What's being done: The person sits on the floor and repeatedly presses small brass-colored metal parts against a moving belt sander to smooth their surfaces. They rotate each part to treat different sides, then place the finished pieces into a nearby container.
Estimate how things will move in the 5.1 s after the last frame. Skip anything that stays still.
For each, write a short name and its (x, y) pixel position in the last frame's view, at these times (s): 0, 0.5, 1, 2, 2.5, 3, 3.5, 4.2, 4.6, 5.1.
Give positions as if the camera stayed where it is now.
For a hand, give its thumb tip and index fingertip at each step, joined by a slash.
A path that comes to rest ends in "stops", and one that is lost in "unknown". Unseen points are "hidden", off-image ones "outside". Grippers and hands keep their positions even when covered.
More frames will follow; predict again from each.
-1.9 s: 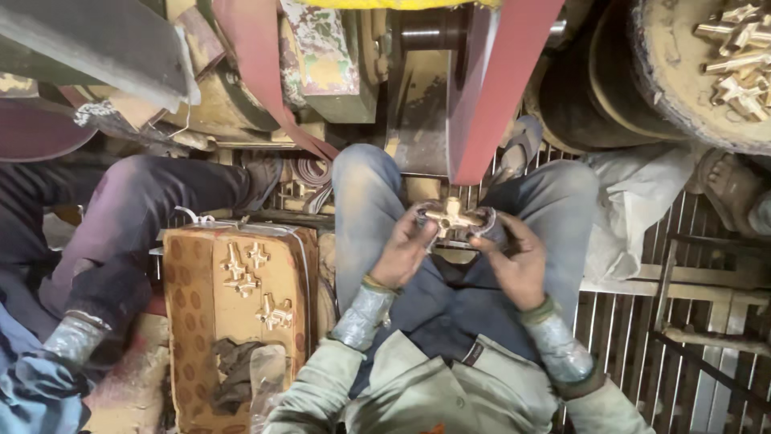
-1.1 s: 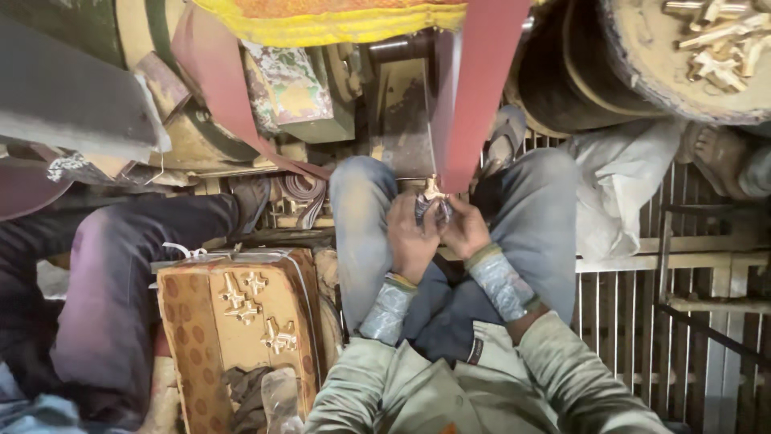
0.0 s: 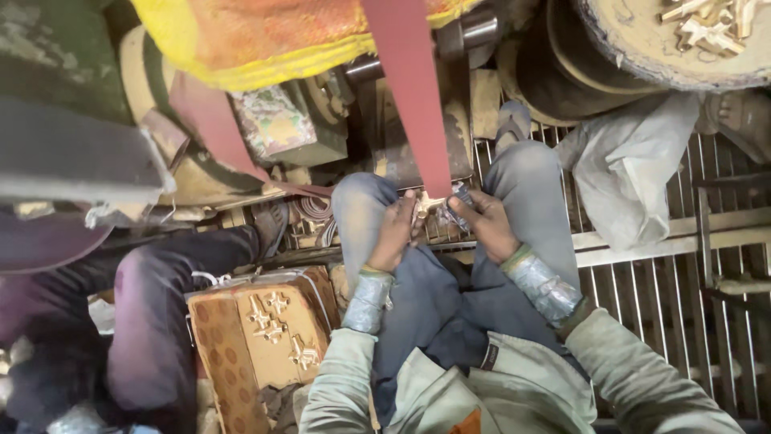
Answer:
brass tap body: (429, 204) (453, 214) (455, 207) (458, 197) (435, 227) (441, 203) (440, 218) (438, 247) (434, 248) (424, 284)
small gray cloth pad: (416, 213) (419, 227) (428, 210) (451, 202) (406, 225) (417, 209) (415, 233) (404, 246) (416, 262) (401, 255)
small gray cloth pad: (459, 205) (485, 208) (483, 204) (468, 198) (466, 233) (460, 214) (464, 219) (475, 249) (456, 277) (441, 277)
left hand: (411, 195)/(422, 213) (435, 234)/(432, 211) (434, 206)/(439, 205) (441, 189)/(449, 183) (408, 228)/(423, 216) (424, 205)/(411, 194) (428, 237)/(414, 216) (409, 249)/(420, 235) (400, 246)/(424, 234) (412, 252)/(410, 251)
right hand: (452, 201)/(445, 202) (473, 223)/(467, 201) (475, 198)/(471, 203) (459, 195)/(470, 174) (456, 241)/(463, 219) (467, 196)/(460, 188) (471, 214)/(455, 210) (470, 264)/(473, 234) (455, 290)/(453, 268) (439, 290)/(438, 260)

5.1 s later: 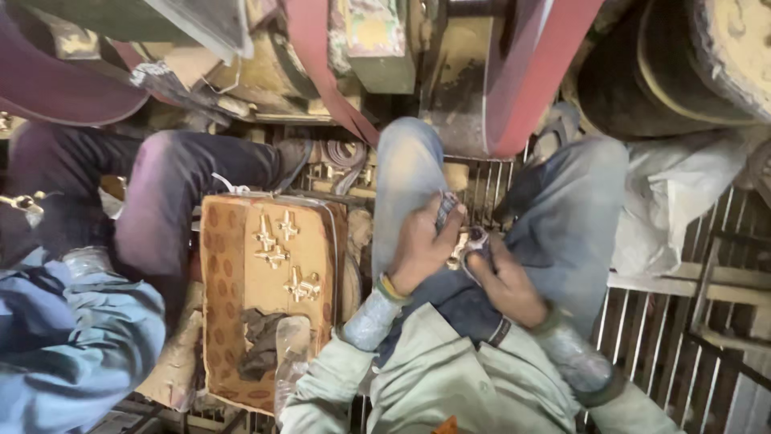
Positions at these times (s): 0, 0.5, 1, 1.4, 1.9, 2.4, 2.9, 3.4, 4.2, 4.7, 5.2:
brass tap body: (459, 247) (502, 220) (494, 176) (508, 187) (484, 199) (489, 182) (462, 206) (487, 181) (510, 176) (503, 179) (476, 174)
small gray cloth pad: (446, 211) (467, 211) (470, 182) (497, 190) (446, 194) (470, 179) (423, 206) (453, 172) (474, 178) (489, 193) (443, 168)
small gray cloth pad: (477, 245) (531, 221) (524, 171) (533, 184) (513, 209) (495, 196) (491, 212) (507, 194) (538, 176) (532, 182) (508, 185)
left hand: (459, 211)/(455, 210) (479, 214)/(481, 208) (462, 163)/(474, 168) (489, 169)/(504, 169) (449, 185)/(462, 185) (479, 174)/(469, 168) (437, 206)/(440, 189) (466, 168)/(462, 177) (485, 178)/(484, 173) (486, 174)/(498, 172) (458, 159)/(461, 165)
right hand: (473, 256)/(478, 229) (527, 238)/(525, 209) (512, 178)/(516, 157) (522, 181)/(538, 162) (506, 216)/(507, 195) (507, 180)/(498, 173) (491, 219)/(484, 199) (506, 184)/(499, 178) (529, 177)/(525, 169) (512, 179)/(538, 178) (497, 183)/(498, 179)

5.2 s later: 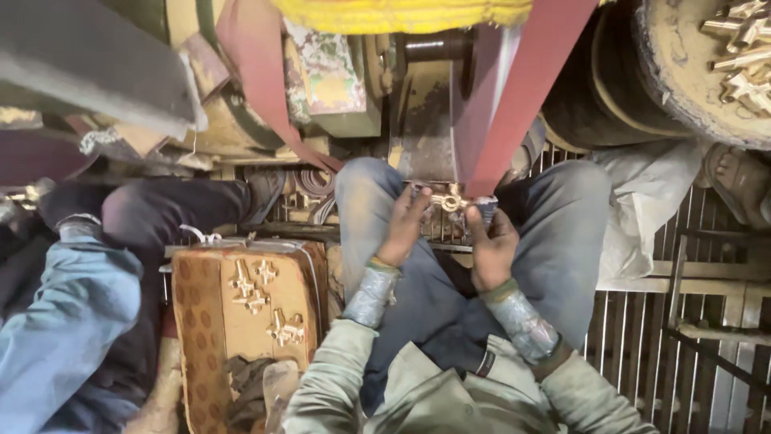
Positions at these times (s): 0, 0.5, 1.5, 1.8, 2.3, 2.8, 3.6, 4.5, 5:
brass tap body: (451, 201) (458, 197) (463, 256) (478, 251) (453, 249) (441, 222) (452, 202) (471, 250) (480, 209)
small gray cloth pad: (418, 197) (426, 196) (443, 233) (438, 242) (424, 241) (409, 225) (429, 206) (434, 245) (451, 213)
small gray cloth pad: (483, 211) (485, 208) (481, 284) (492, 278) (486, 263) (470, 229) (476, 215) (483, 276) (508, 206)
left hand: (431, 187)/(435, 191) (437, 189)/(436, 193) (441, 224)/(458, 218) (430, 238)/(443, 229) (426, 232)/(440, 229) (416, 221)/(426, 213) (434, 192)/(438, 201) (430, 234)/(450, 233) (467, 220)/(467, 202)
right hand: (472, 209)/(473, 205) (479, 206)/(474, 198) (485, 271)/(469, 273) (505, 261)/(489, 271) (506, 245)/(477, 252) (464, 236)/(468, 219) (473, 208)/(472, 207) (488, 262)/(470, 256) (502, 216)/(501, 192)

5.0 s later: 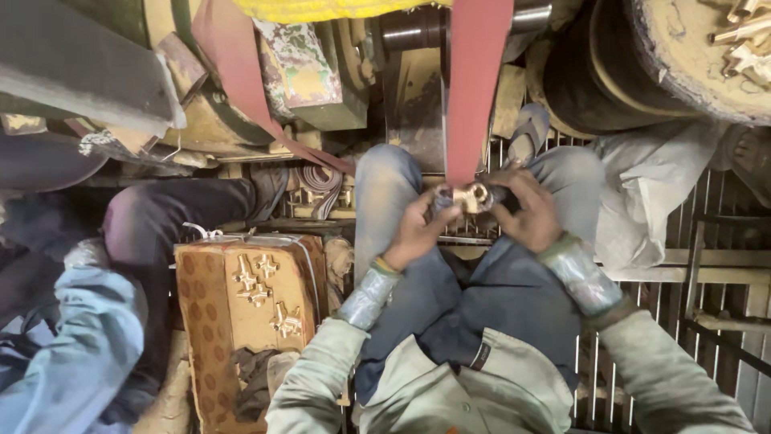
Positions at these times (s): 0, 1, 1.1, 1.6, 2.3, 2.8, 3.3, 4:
brass tap body: (471, 198) (473, 192) (472, 196) (475, 189) (468, 252) (459, 239) (474, 210) (478, 189)
small gray cloth pad: (442, 203) (446, 194) (445, 198) (448, 202) (429, 267) (431, 252) (445, 214) (446, 189)
small gray cloth pad: (499, 194) (506, 191) (502, 200) (499, 187) (502, 244) (470, 259) (493, 214) (503, 187)
left hand: (457, 210)/(458, 191) (461, 197)/(452, 182) (456, 205)/(450, 188) (463, 202)/(462, 187) (416, 245)/(445, 260) (434, 259)/(423, 236) (457, 223)/(458, 203) (458, 188)/(457, 178)
right hand: (494, 204)/(491, 179) (505, 171)/(497, 190) (498, 183)/(495, 210) (492, 197)/(490, 170) (484, 263)/(481, 233) (461, 255)/(460, 238) (506, 220)/(491, 192) (491, 175)/(484, 178)

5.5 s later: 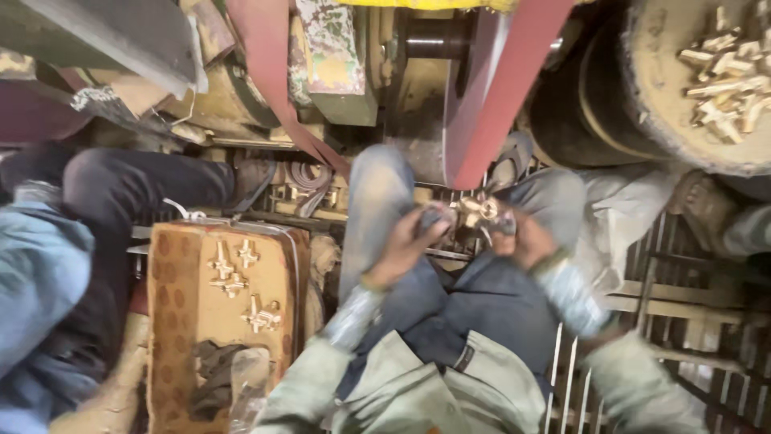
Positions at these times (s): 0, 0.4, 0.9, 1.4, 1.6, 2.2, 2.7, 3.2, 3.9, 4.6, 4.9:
brass tap body: (475, 211) (459, 258) (451, 258) (448, 232) (448, 208) (456, 196) (450, 219) (453, 202) (469, 229) (483, 201) (473, 201)
small gray cloth pad: (434, 219) (420, 255) (422, 253) (419, 230) (421, 199) (431, 192) (416, 214) (424, 201) (439, 226) (445, 207) (444, 199)
small gray cloth pad: (502, 223) (471, 286) (479, 267) (471, 248) (469, 226) (465, 218) (472, 236) (477, 217) (477, 243) (508, 205) (504, 203)
left hand: (442, 226)/(447, 214) (423, 251)/(437, 246) (424, 234)/(426, 259) (425, 216)/(428, 231) (428, 191)/(432, 201) (441, 183)/(442, 183) (425, 210)/(435, 208) (428, 192)/(438, 190) (449, 210)/(439, 230) (458, 213)/(458, 196) (457, 202)/(458, 196)
right hand: (497, 205)/(485, 221) (472, 273)/(451, 288) (469, 273)/(484, 250) (471, 256)/(477, 237) (468, 228)/(469, 214) (473, 206)/(465, 200) (470, 246)/(474, 229) (473, 218)/(474, 218) (472, 256)/(487, 222) (504, 209)/(508, 188) (494, 210)/(498, 192)

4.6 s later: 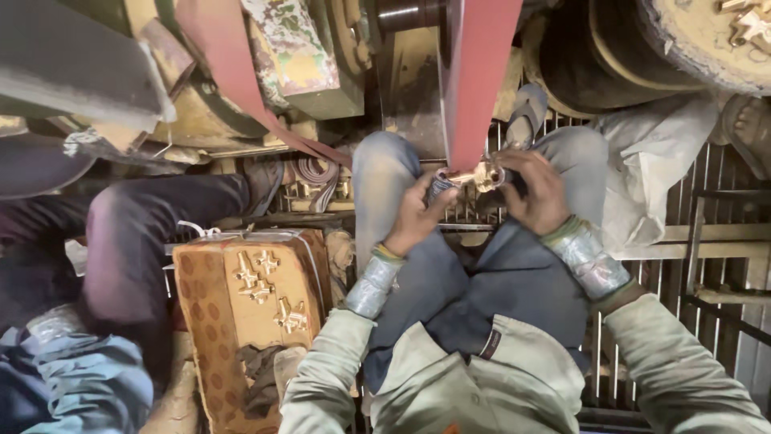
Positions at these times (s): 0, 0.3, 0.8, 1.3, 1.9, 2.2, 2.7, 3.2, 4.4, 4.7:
brass tap body: (477, 177) (468, 176) (445, 213) (449, 175) (448, 191) (515, 175) outside hidden hidden hidden
brass tap body: (266, 262) (266, 262) (266, 262) (266, 262) (266, 262) (266, 262) (266, 262) (266, 262) (309, 272) (399, 262)
small gray cloth pad: (440, 187) (438, 178) (413, 216) (414, 176) (413, 189) (402, 203) (376, 202) (311, 238) (311, 269) (389, 262)
small gray cloth pad: (505, 176) (503, 172) (482, 214) (479, 187) (477, 195) (544, 180) (685, 38) (465, 230) (373, 247) (438, 226)
left hand: (454, 192)/(453, 173) (452, 180)/(453, 172) (423, 220)/(426, 206) (425, 169)/(427, 176) (423, 176)/(430, 194) (410, 202)/(413, 202) (374, 192)/(388, 195) (334, 234)/(312, 221) (316, 264)/(318, 260) (400, 272)/(389, 259)
right hand: (502, 181)/(501, 158) (493, 181)/(495, 160) (477, 229)/(488, 192) (471, 191)/(472, 179) (469, 198)/(466, 184) (541, 185)/(537, 179) (734, 19)/(694, 43) (458, 243)/(455, 215) (373, 270)/(369, 228) (430, 235)/(426, 225)

